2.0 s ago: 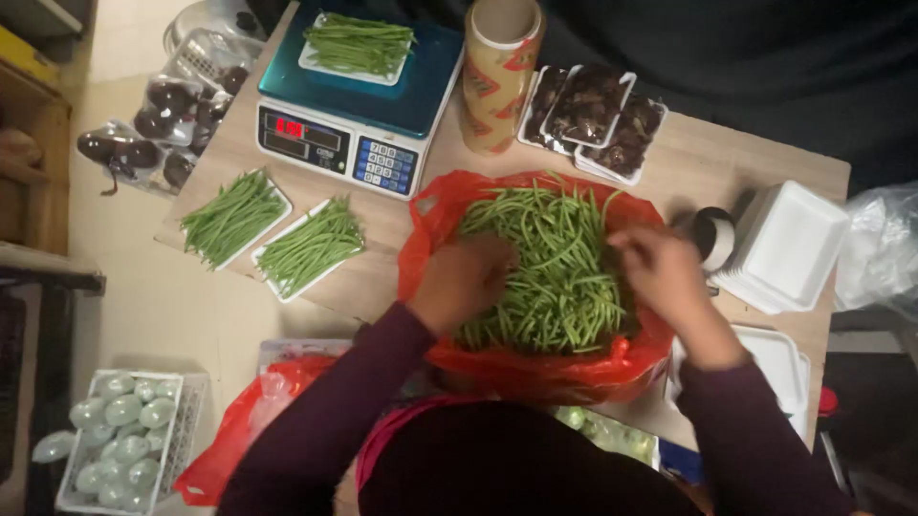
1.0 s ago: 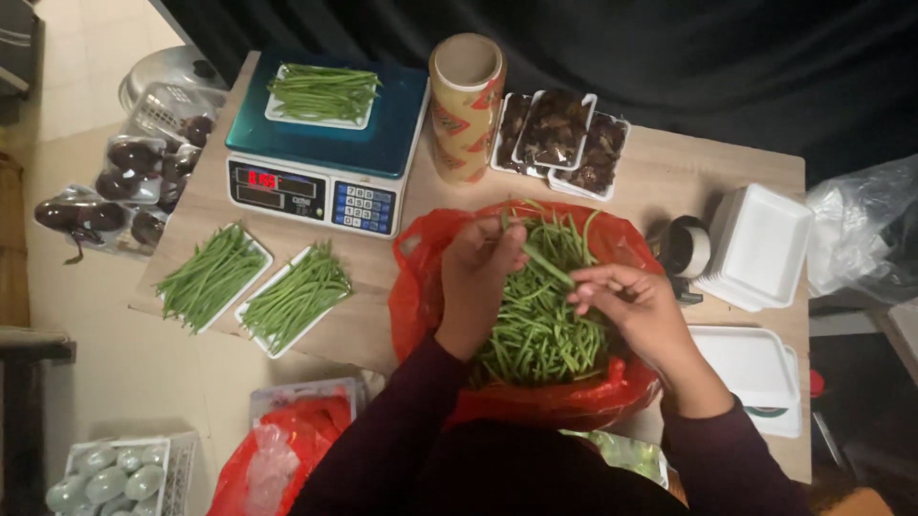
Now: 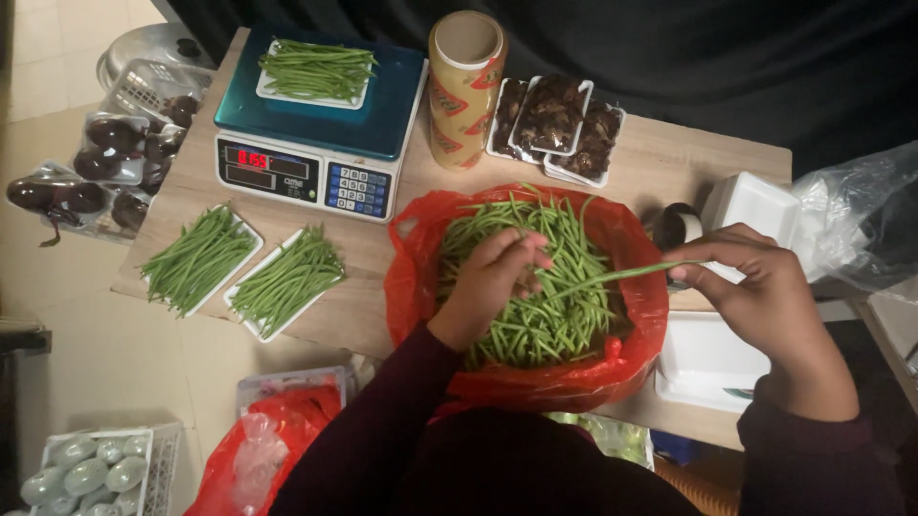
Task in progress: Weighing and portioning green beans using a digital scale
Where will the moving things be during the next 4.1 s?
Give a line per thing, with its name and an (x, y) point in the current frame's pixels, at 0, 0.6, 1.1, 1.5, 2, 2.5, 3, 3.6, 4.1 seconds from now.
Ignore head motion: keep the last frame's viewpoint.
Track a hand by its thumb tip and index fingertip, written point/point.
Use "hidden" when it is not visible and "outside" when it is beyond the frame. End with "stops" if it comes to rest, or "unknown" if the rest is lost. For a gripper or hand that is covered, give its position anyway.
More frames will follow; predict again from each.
bunch of green beans: (519, 265) (521, 263) (480, 274) (503, 294) (488, 281) (485, 288) (498, 262) (498, 282) (477, 280)
left hand: (528, 241)/(547, 246) (523, 215)/(541, 205) (461, 220)/(483, 225) (497, 240)/(519, 244) (507, 253)/(525, 251) (488, 241)/(498, 243) (496, 230)/(505, 229) (511, 224)/(534, 239) (485, 233)/(495, 245)
right hand: (673, 275)/(664, 259) (592, 302)/(587, 281) (621, 302)/(617, 289) (644, 264)/(638, 254) (585, 243)/(580, 237) (596, 273)/(585, 262) (606, 272)/(594, 265) (587, 240)/(584, 211) (567, 269)/(558, 263)

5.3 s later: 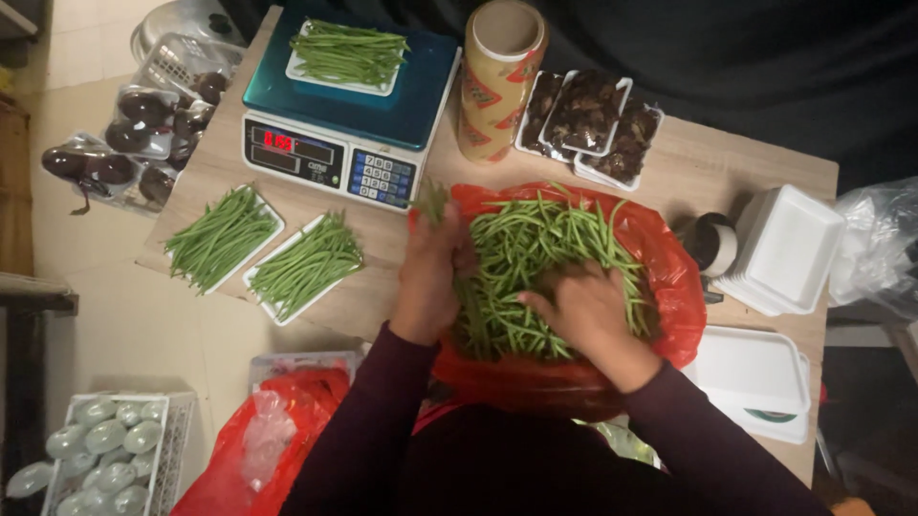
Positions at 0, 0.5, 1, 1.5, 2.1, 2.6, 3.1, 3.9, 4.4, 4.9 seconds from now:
bunch of green beans: (455, 255) (498, 250) (494, 222) (547, 246) (514, 267) (457, 256) (495, 266) (491, 246) (467, 244) (407, 259)
left hand: (449, 202)/(450, 231) (511, 234)/(516, 242) (510, 195)/(526, 210) (572, 250)/(580, 242) (497, 212)/(520, 213) (465, 218)/(466, 236) (518, 241)/(513, 253) (508, 222)/(521, 229) (474, 223)/(485, 230) (402, 213)/(417, 231)
right hand: (524, 295)/(542, 288) (597, 284)/(600, 274) (616, 268)/(615, 255) (603, 243)/(602, 236) (562, 314)/(560, 298) (586, 301)/(601, 296) (684, 286)/(685, 272) (646, 284)/(636, 275) (599, 301)/(589, 273) (600, 266)/(594, 258)

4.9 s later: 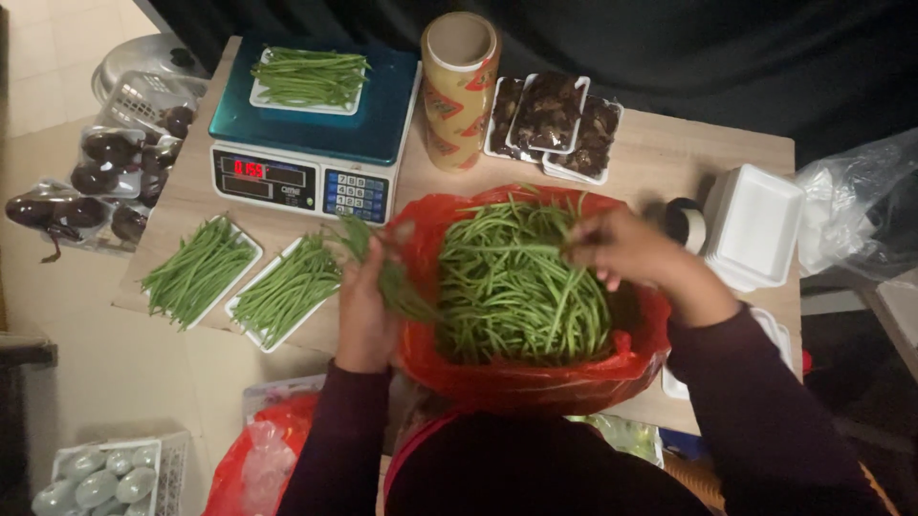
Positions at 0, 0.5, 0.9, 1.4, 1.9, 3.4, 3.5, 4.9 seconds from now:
bunch of green beans: (384, 272) (388, 268) (428, 273) (403, 264) (455, 269) (503, 275) (512, 274) (453, 264)
left hand: (375, 227)/(393, 243) (379, 232)/(402, 242) (434, 248)/(434, 243) (386, 227)/(413, 233) (469, 246)/(474, 246) (533, 268)/(531, 260) (541, 267)/(538, 258) (448, 219)/(458, 220)
right hand: (576, 260)/(570, 253) (525, 253)/(519, 247) (501, 255)/(499, 252) (613, 224)/(608, 216) (612, 255)/(603, 254) (604, 270)/(596, 256) (601, 275)/(595, 261) (550, 298)/(550, 289)

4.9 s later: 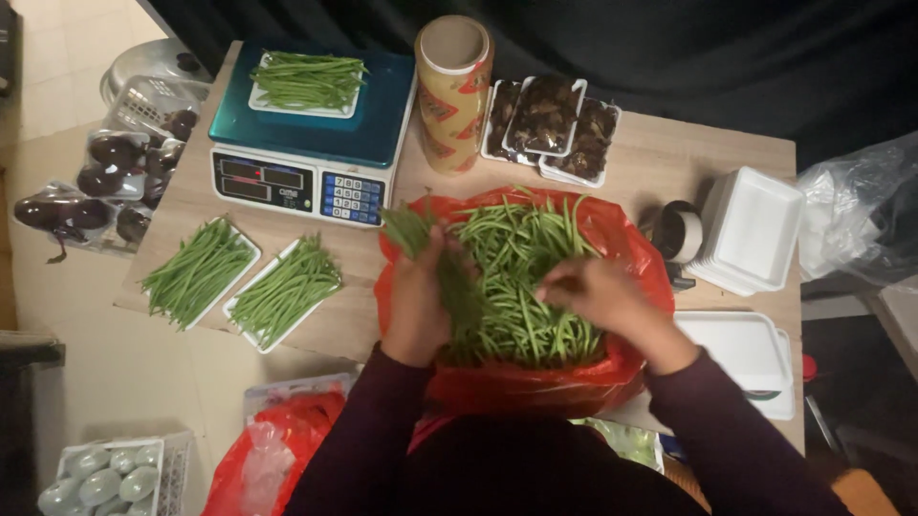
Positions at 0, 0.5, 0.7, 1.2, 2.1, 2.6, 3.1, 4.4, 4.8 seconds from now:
bunch of green beans: (442, 269) (499, 286) (506, 279) (471, 278) (496, 277) (440, 278) (295, 179) (288, 72) hidden
left hand: (438, 225)/(448, 225) (507, 258)/(524, 255) (523, 260)/(543, 256) (485, 245)/(485, 245) (510, 262)/(512, 261) (436, 231)/(447, 251) (278, 130)/(302, 148) (286, 120)/(246, 36) (191, 88)/(144, 45)
right hand: (539, 304)/(540, 295) (571, 325)/(573, 318) (556, 335)/(564, 326) (580, 274)/(582, 272) (623, 238)/(644, 224) (496, 290)/(470, 304) (288, 187)/(284, 182) (291, 49)/(312, 39) (321, 9)/(345, 23)

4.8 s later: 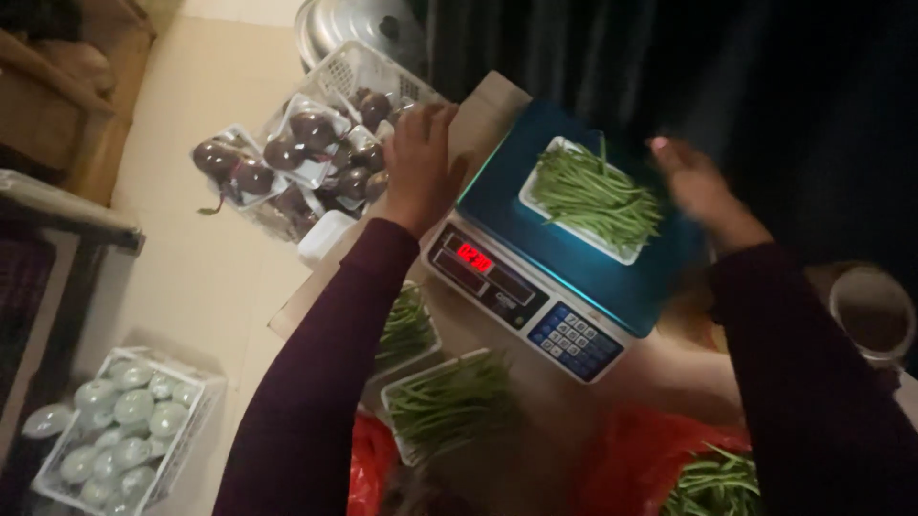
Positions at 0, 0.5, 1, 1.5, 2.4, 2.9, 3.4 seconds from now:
few green beans: hidden hidden hidden hidden (647, 150) (684, 125) (620, 146)
left hand: (466, 162)/(453, 108) (482, 180)/(466, 138) (466, 197)/(448, 168) (544, 224)/(539, 165) (560, 210)/(600, 117) (559, 177)/(546, 87) (464, 170)/(465, 140)
right hand: (652, 136)/(652, 145) (579, 212)/(611, 123) (621, 166)/(628, 158) (596, 200)/(588, 186) (648, 169)/(649, 164) (669, 153)/(668, 145) (624, 169)/(638, 165)

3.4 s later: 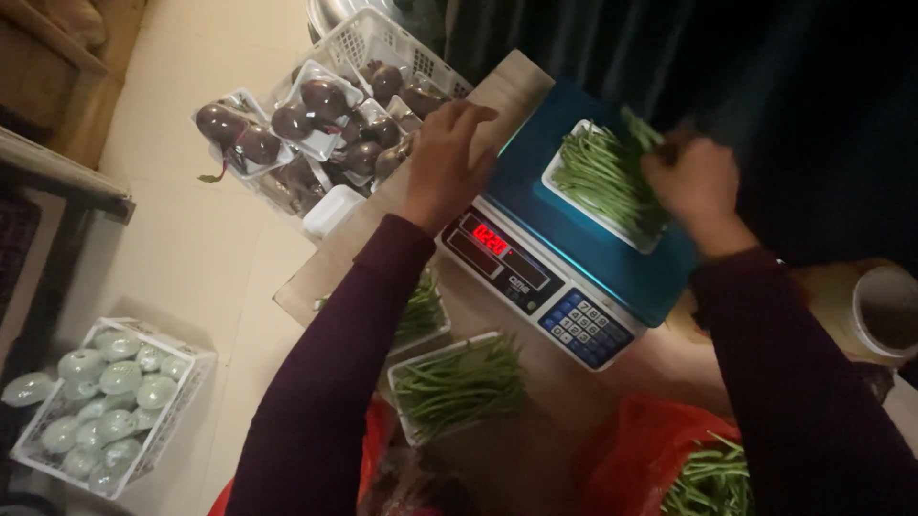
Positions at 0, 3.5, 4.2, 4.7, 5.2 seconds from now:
white tray of green beans: (610, 185) (374, 231) (373, 235) (381, 251) (369, 263)
empty white foam tray: hidden hidden hidden (609, 249) (597, 233)
left hand: (491, 149)/(495, 117) (376, 289)/(363, 207) (374, 296)/(367, 200) (397, 280)/(353, 202) (570, 461)/(580, 423)

